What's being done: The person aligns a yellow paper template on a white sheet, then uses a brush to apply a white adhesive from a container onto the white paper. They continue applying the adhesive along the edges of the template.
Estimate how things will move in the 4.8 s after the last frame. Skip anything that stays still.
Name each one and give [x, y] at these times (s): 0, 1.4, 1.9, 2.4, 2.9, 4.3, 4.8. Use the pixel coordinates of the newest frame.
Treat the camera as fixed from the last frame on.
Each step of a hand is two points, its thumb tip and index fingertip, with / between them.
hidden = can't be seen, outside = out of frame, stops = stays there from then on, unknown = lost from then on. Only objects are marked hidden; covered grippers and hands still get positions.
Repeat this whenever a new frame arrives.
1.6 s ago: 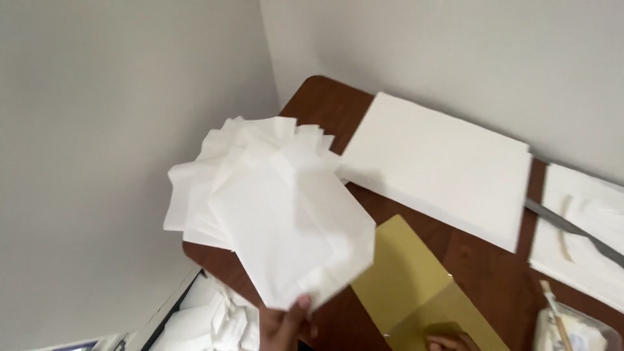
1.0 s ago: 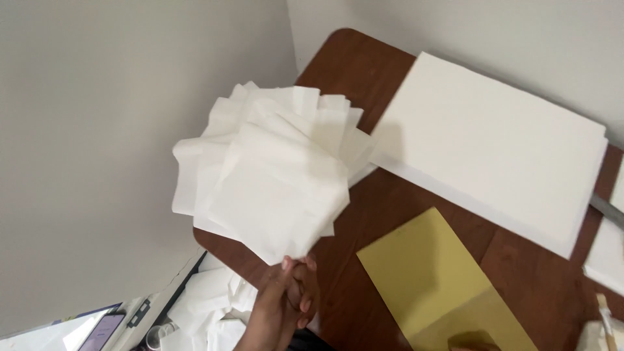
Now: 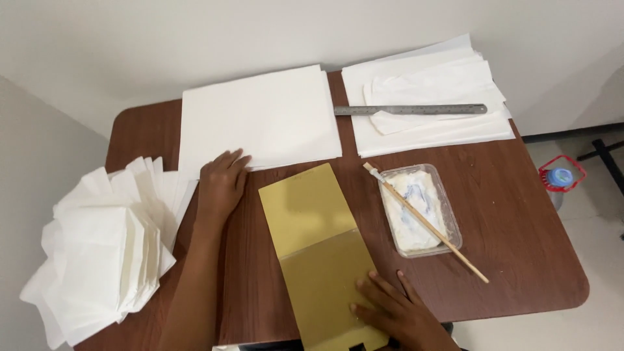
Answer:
yellow card template: [320, 255] [485, 219] [506, 221] [372, 304] [336, 262] [312, 227] [319, 222]
white paper sheet: [258, 119] [195, 129] [356, 273] [297, 288] [290, 287] [303, 268] [301, 272]
left hand: [249, 172]/[249, 156] [198, 167]/[190, 175] outside/[317, 316] [289, 329]/[274, 305] [248, 268]/[243, 243] [270, 264]/[261, 230] [265, 268]/[249, 232]
right hand: [370, 346]/[353, 307] [554, 281]/[596, 280] outside outside outside [343, 315]/[335, 310] [347, 320]/[338, 285]

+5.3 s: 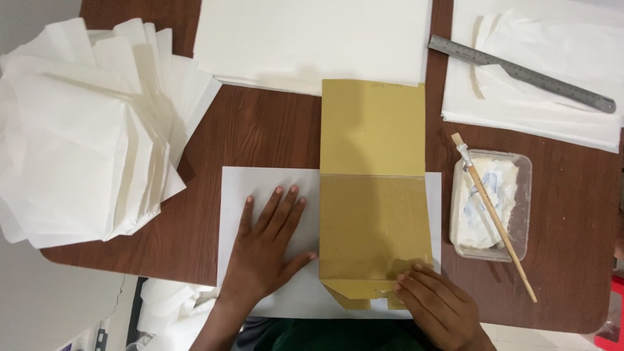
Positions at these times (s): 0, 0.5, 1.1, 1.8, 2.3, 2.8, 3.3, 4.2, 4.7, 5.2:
yellow card template: [374, 192] [365, 185] [374, 193] [355, 173] [359, 180] [359, 179] [363, 180] [359, 180] [361, 164] [361, 164]
left hand: [315, 251]/[302, 198] [319, 250]/[304, 200] [322, 259]/[308, 203] [319, 251]/[311, 203] [317, 242]/[304, 192] [329, 265]/[304, 192] [323, 255]/[300, 193] [321, 256]/[300, 195] [309, 252]/[286, 201] [237, 308]/[238, 287]
right hand: [406, 295]/[396, 283] [374, 312]/[374, 278] [413, 157]/[450, 123] [374, 213]/[373, 187] [366, 286]/[374, 241] [379, 280]/[371, 257] [371, 287]/[363, 261] [375, 286]/[362, 264] [367, 295]/[363, 265] [374, 288]/[362, 263]

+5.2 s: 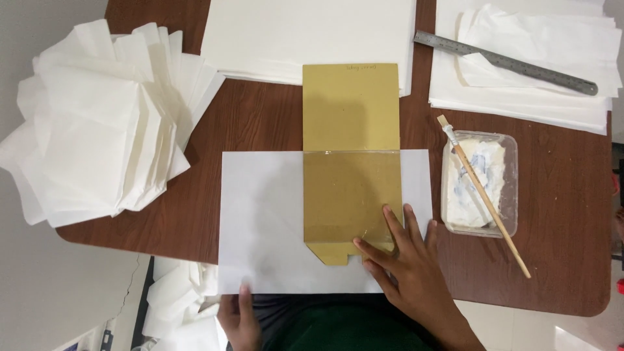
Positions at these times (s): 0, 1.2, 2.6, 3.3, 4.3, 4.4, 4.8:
white paper sheet: [326, 222] [360, 222] [358, 216] [356, 216] [350, 214] stops
left hand: [236, 290]/[238, 273] [359, 245]/[367, 180] [347, 184]/[359, 178] [366, 192]/[368, 161] [364, 181]/[375, 154] [363, 178]/[373, 154] [363, 168]/[375, 155]
right hand: [366, 265]/[353, 240] [392, 264]/[395, 214] [323, 308]/[305, 273] [405, 251]/[418, 232] [371, 256]/[385, 263] [377, 251]/[374, 254] [375, 247]/[384, 201]

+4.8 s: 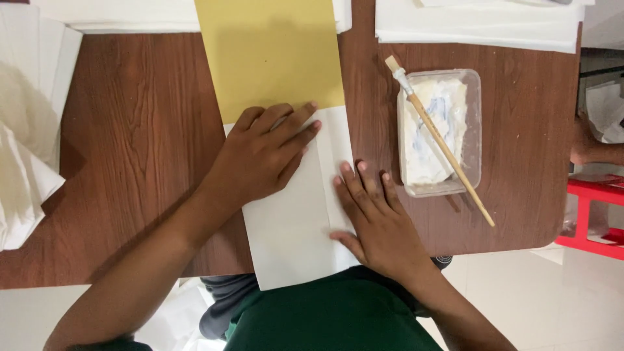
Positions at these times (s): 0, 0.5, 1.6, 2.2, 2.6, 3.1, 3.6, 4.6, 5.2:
wooden-handled glue brush: [440, 140] [440, 140] [456, 146] outside [565, 157] [591, 159] [576, 71] [541, 89] [547, 78]
left hand: [305, 144]/[316, 126] [304, 147]/[315, 123] [303, 154]/[308, 136] [421, 206]/[423, 85] [418, 203]/[429, 82] [413, 206]/[422, 86] stops
right hand: [332, 228]/[336, 178] [331, 300]/[319, 252] [443, 129]/[443, 98] [536, 81]/[507, 92] [481, 116]/[462, 117] [497, 105]/[501, 102] [486, 98]/[482, 123] [472, 108]/[487, 129] [489, 109]/[504, 140]

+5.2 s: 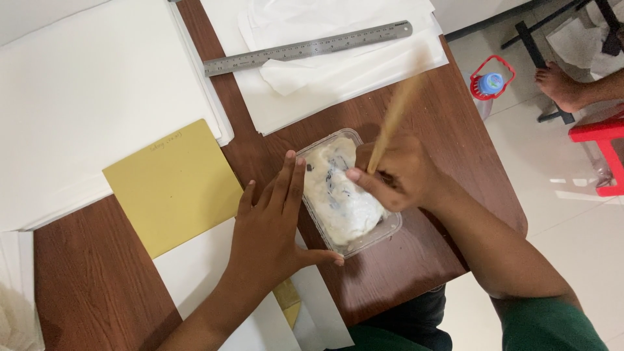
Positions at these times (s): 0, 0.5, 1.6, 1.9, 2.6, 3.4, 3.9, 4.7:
wooden-handled glue brush: [392, 122] [369, 114] [338, 134] [330, 241] [303, 217] [314, 283] [271, 210] [307, 286]
left hand: [346, 266]/[300, 162] [346, 265]/[298, 162] [262, 293]/[217, 235] [260, 290]/[211, 226] unknown
right hand: [347, 172]/[379, 189] [340, 179]/[360, 187] [280, 186]/[283, 191] [248, 247]/[245, 241] [247, 273]/[258, 272] [236, 266]/[244, 260] [236, 282]/[250, 280] [229, 262]/[237, 258]

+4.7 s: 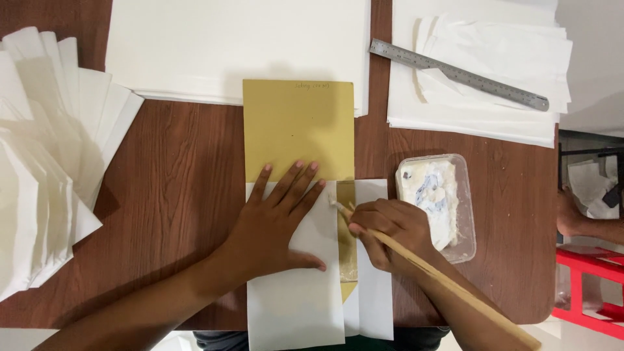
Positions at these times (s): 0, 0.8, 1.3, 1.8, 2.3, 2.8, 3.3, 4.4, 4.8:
wooden-handled glue brush: [434, 273] [442, 225] [414, 270] [442, 196] [435, 251] [393, 277] [454, 229] [447, 228] [444, 258]
right hand: [355, 222]/[356, 222] [359, 202]/[358, 195] [357, 220]/[356, 224] [361, 214]/[359, 220] [354, 205]/[352, 198] [346, 228]/[354, 227] [380, 237]/[375, 241] [361, 233]/[361, 238] [364, 223]/[359, 226]

